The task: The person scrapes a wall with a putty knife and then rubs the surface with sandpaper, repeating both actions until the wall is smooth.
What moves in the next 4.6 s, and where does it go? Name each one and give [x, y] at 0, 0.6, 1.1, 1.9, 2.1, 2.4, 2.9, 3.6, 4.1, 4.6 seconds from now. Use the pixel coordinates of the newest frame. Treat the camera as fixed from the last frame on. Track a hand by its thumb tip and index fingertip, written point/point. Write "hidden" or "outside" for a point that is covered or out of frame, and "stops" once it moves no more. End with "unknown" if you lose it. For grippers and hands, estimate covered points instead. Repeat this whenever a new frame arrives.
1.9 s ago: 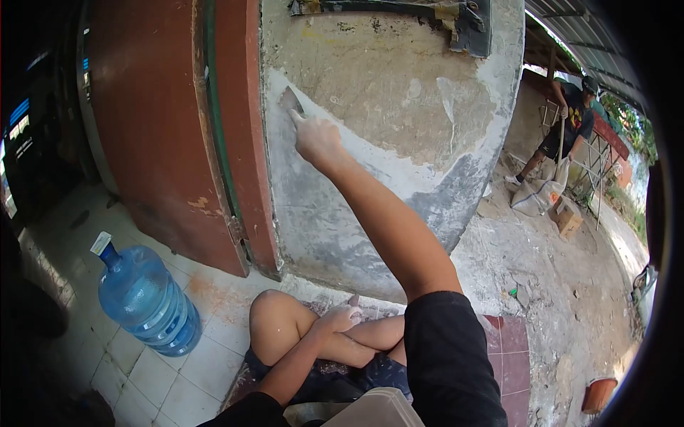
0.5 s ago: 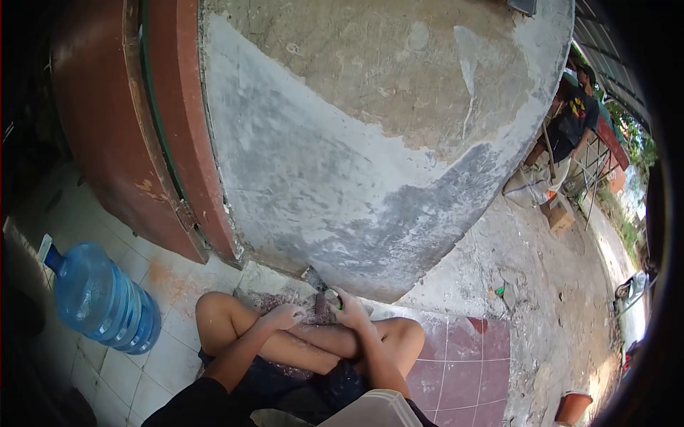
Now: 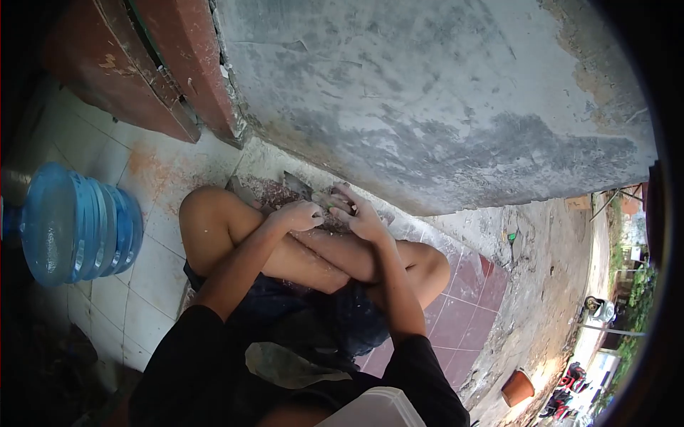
folded piece of sandpaper: [341, 203] [335, 190] [378, 215] [356, 215] [361, 217] [365, 211] [352, 223] [490, 71] outside [514, 82]
left hand: [324, 219]/[321, 216] [322, 219]/[321, 217] [300, 200]/[303, 190] [243, 160]/[262, 143] [276, 195]/[286, 165] [311, 217]/[323, 191] [333, 217]/[334, 204] [318, 205]/[293, 170] [308, 203]/[289, 175] [319, 210]/[308, 183]
right hand: [339, 206]/[339, 186] [333, 200]/[329, 187] [373, 222]/[381, 213] [365, 225]/[364, 222] [368, 225]/[369, 223] [363, 222]/[362, 219] [342, 230]/[338, 225] [484, 121]/[509, 68] unknown

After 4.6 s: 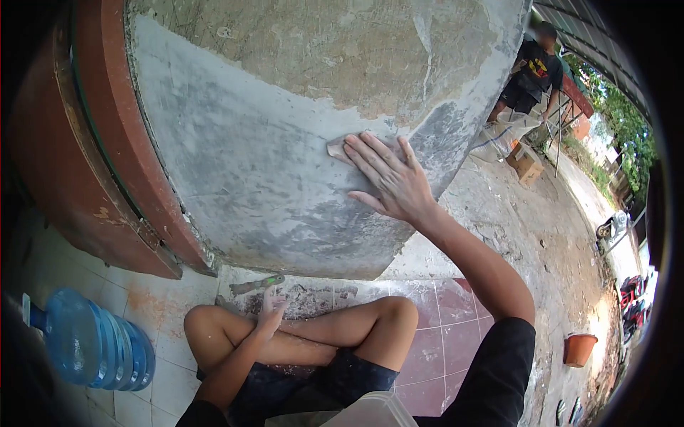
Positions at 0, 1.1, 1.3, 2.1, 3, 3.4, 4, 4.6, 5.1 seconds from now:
folded piece of sandpaper: [342, 148] [285, 133] [364, 155] [323, 149] [287, 155] [343, 152] [340, 154] [230, 115] [354, 172]
left hand: [287, 302]/[273, 286] [270, 299]/[259, 287] [272, 298]/[261, 286] [268, 298]/[260, 286] [278, 301]/[274, 290] [291, 302]/[286, 290] [289, 302]/[286, 292] [294, 306]/[292, 295] [298, 308]/[297, 297]
right hand: [349, 195]/[346, 145] [309, 185]/[291, 131] [377, 201]/[371, 153] [342, 193]/[329, 146] [309, 195]/[294, 151] [350, 196]/[347, 146] [345, 198]/[342, 150] [251, 168]/[238, 112] [360, 209]/[358, 167]

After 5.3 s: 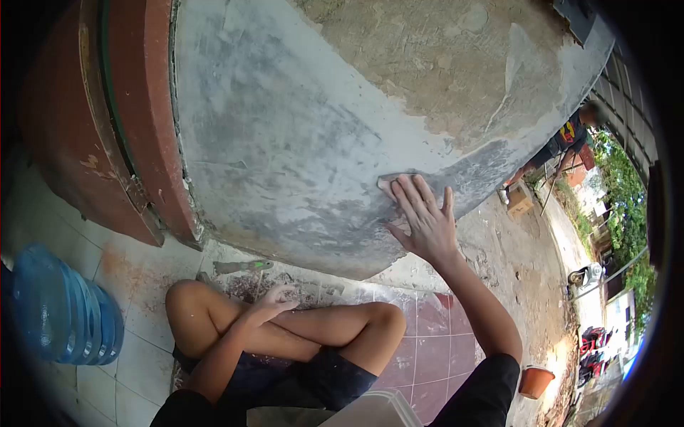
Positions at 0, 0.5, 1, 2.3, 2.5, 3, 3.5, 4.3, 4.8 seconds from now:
folded piece of sandpaper: [391, 185] [267, 177] [316, 193] [237, 202] [238, 201] [224, 185] [263, 198] [254, 190] [255, 191]
left hand: [297, 303]/[293, 290] [290, 304]/[287, 290] [299, 295]/[297, 286] [271, 277]/[260, 255] [268, 236]/[243, 208] [256, 191]/[221, 177] [315, 219]/[268, 193] [275, 207]/[247, 185] [283, 196]/[240, 182]
right hand: [389, 223]/[398, 178] [292, 216]/[270, 175] [333, 228]/[314, 194] [262, 222]/[234, 201] [262, 228]/[240, 200] [309, 286]/[298, 271] [307, 284]/[309, 265] [300, 281]/[299, 264] [300, 278]/[296, 262]

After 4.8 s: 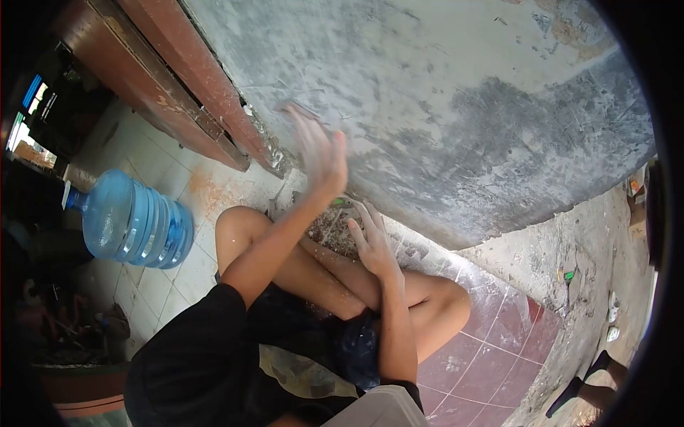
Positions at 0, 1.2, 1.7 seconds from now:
folded piece of sandpaper: [299, 113] outside outside
left hand: [330, 120]/[287, 105] outside [413, 28]/outside
right hand: [353, 226]/[359, 206] [350, 233]/[361, 206] [337, 237]/[345, 215]

